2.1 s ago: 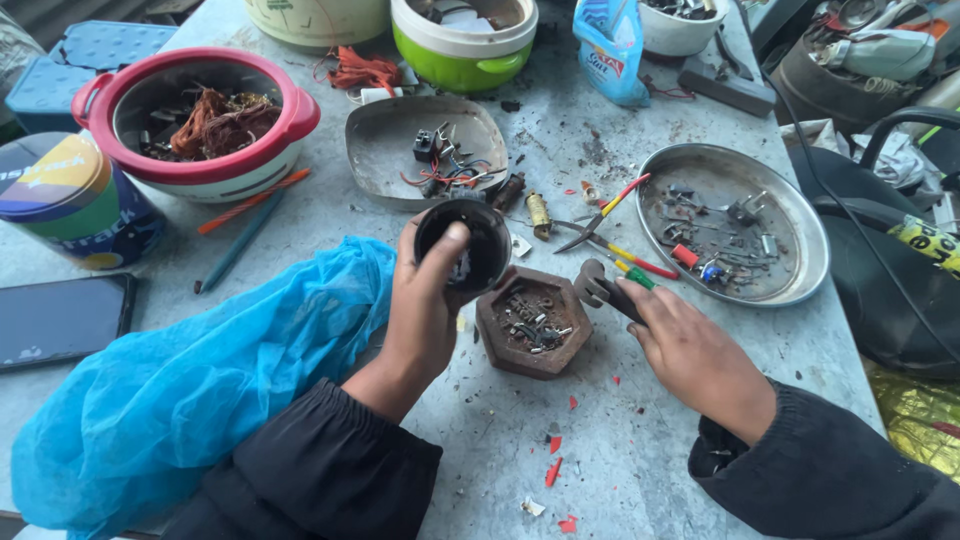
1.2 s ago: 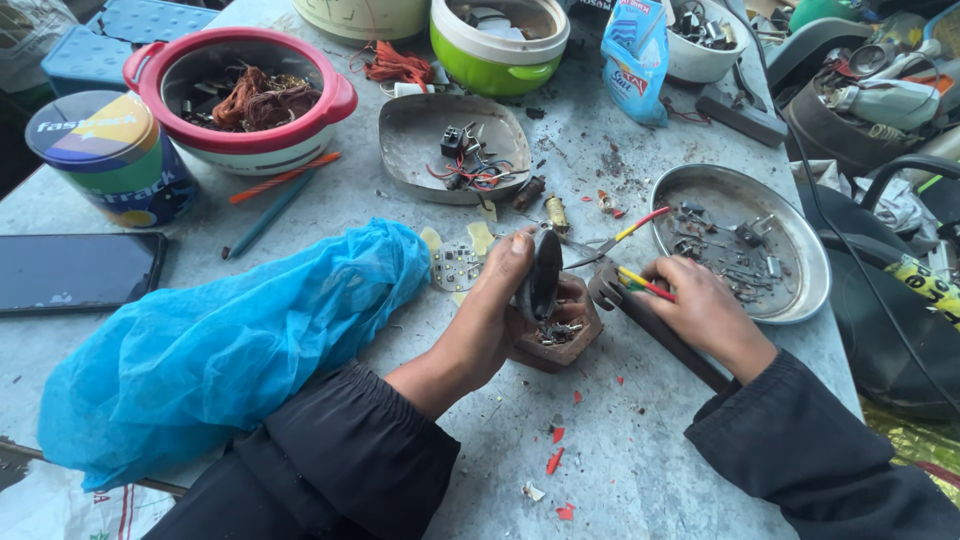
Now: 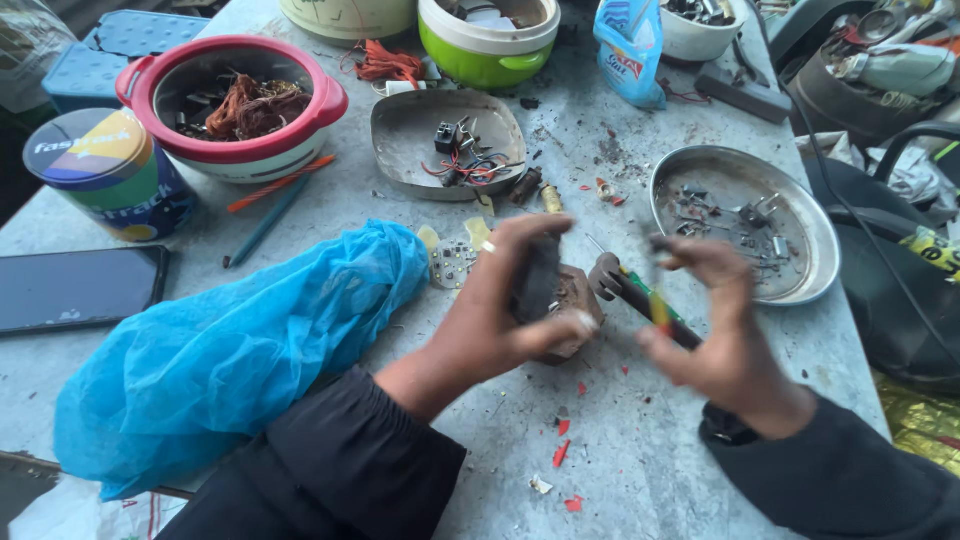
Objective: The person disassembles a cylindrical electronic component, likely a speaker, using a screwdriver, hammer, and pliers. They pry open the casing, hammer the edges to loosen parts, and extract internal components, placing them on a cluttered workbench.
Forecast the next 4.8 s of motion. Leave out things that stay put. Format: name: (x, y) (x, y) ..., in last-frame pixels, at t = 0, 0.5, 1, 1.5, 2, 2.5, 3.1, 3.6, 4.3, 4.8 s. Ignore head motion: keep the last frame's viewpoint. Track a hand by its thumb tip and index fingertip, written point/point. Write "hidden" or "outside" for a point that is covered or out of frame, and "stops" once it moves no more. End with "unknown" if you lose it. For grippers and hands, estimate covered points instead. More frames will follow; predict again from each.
black round speaker casing: (535, 279) (523, 295) (543, 300) (525, 300) (520, 296) (518, 287) (517, 288) (530, 303) (478, 247) (514, 256)
pliers with red and yellow handles: (658, 293) (627, 349) (606, 359) (570, 381) (568, 382) (580, 376) (574, 383) (567, 387) (671, 249) (656, 262)
green-handled screwdriver: (630, 278) (630, 278) (630, 278) (630, 278) (630, 278) (630, 278) (630, 278) (630, 278) (630, 278) (685, 288)
left hand: (584, 324)/(572, 231) (470, 223)/(553, 234) (490, 239)/(558, 238) (463, 252)/(515, 234) (469, 242)/(530, 238) (466, 232)/(524, 227) (464, 243)/(512, 227) (470, 236)/(553, 250) (488, 224)/(468, 201) (517, 237)/(518, 199)
right hand: (639, 334)/(677, 246) (646, 387)/(650, 302) (620, 403)/(617, 323) (575, 413)/(566, 334) (571, 421)/(546, 349) (578, 415)/(560, 341) (574, 414)/(554, 335) (579, 421)/(537, 375) (657, 296)/(677, 232) (668, 295)/(668, 278)

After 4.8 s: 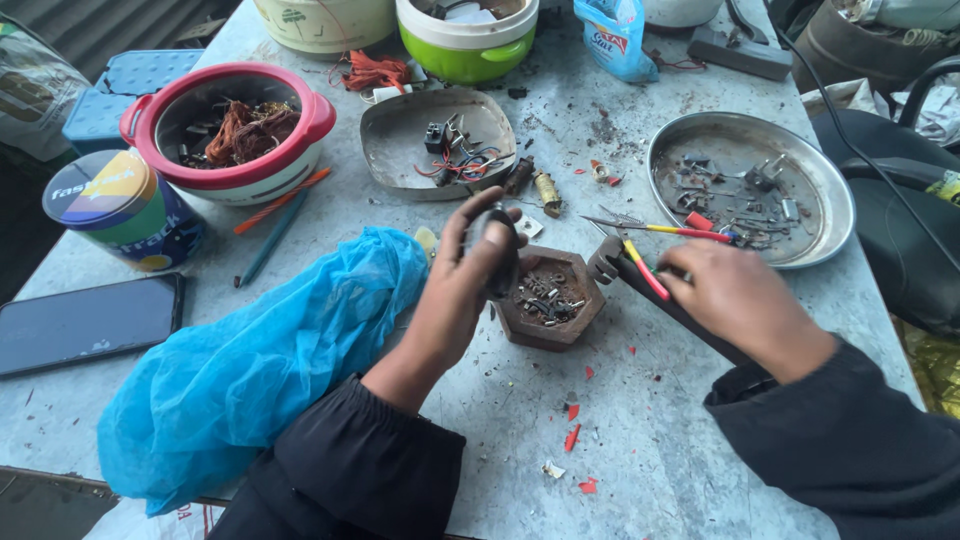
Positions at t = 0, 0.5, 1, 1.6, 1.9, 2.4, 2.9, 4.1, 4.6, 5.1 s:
black round speaker casing: (497, 252) (544, 309) (571, 335) hidden hidden hidden (545, 304) (500, 285) (522, 301) (535, 317)
green-handled screwdriver: (683, 268) (730, 270) (580, 301) (642, 286) (628, 308) (613, 300) (638, 295) (596, 335) (618, 321) (608, 314)
left hand: (495, 234)/(497, 193) (569, 334)/(577, 269) (578, 305)/(608, 299) (566, 325)/(580, 291) (571, 337)/(586, 306) (550, 310)/(549, 296) (575, 346)/(558, 248) (466, 240)/(502, 221) (521, 277)/(543, 238) (563, 323)/(582, 289)
right hand: (665, 273)/(665, 256) (754, 285)/(765, 265) (616, 341)/(598, 344) (667, 317)/(657, 275) (652, 328)/(628, 291) (651, 326)/(637, 288) (661, 328)/(633, 288) (605, 367)/(591, 323) (620, 349)/(630, 296) (638, 338)/(609, 317)

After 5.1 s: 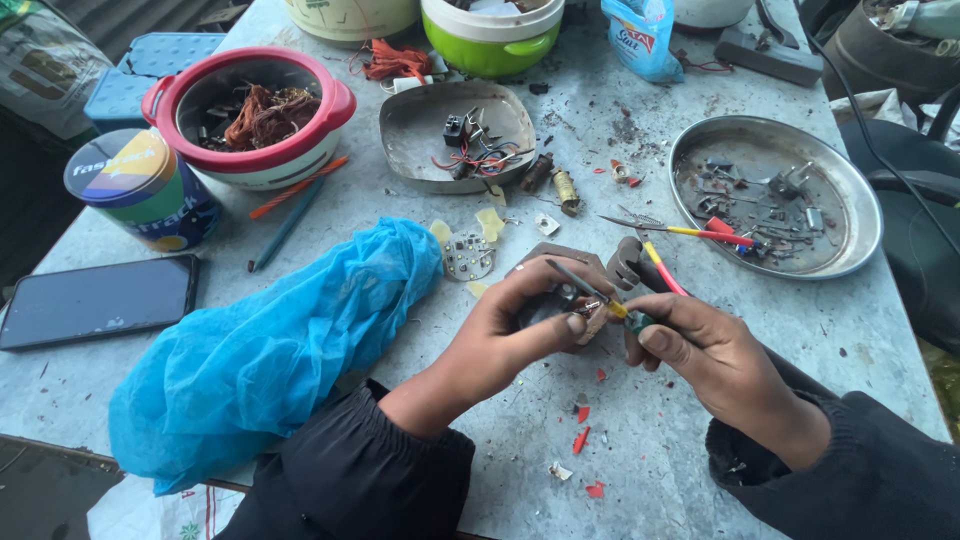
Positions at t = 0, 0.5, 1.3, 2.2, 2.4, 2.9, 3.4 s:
black round speaker casing: (549, 312) (544, 328) (563, 341) (539, 314) (497, 290) (496, 288) (503, 302)
green-handled screwdriver: (621, 312) (613, 318) (628, 313) (632, 313) (601, 354) (574, 374) (565, 380)
left hand: (578, 319)/(599, 286) (591, 313)/(599, 298) (596, 307)/(602, 293) (517, 255)/(538, 239) (435, 220)/(485, 222) (435, 223)/(475, 227) (415, 231)/(504, 223)
right hand: (653, 338)/(622, 315) (638, 353)/(623, 319) (626, 340)/(643, 314) (640, 341)/(620, 295) (605, 380)/(582, 326) (587, 396)/(551, 349) (579, 398)/(539, 354)

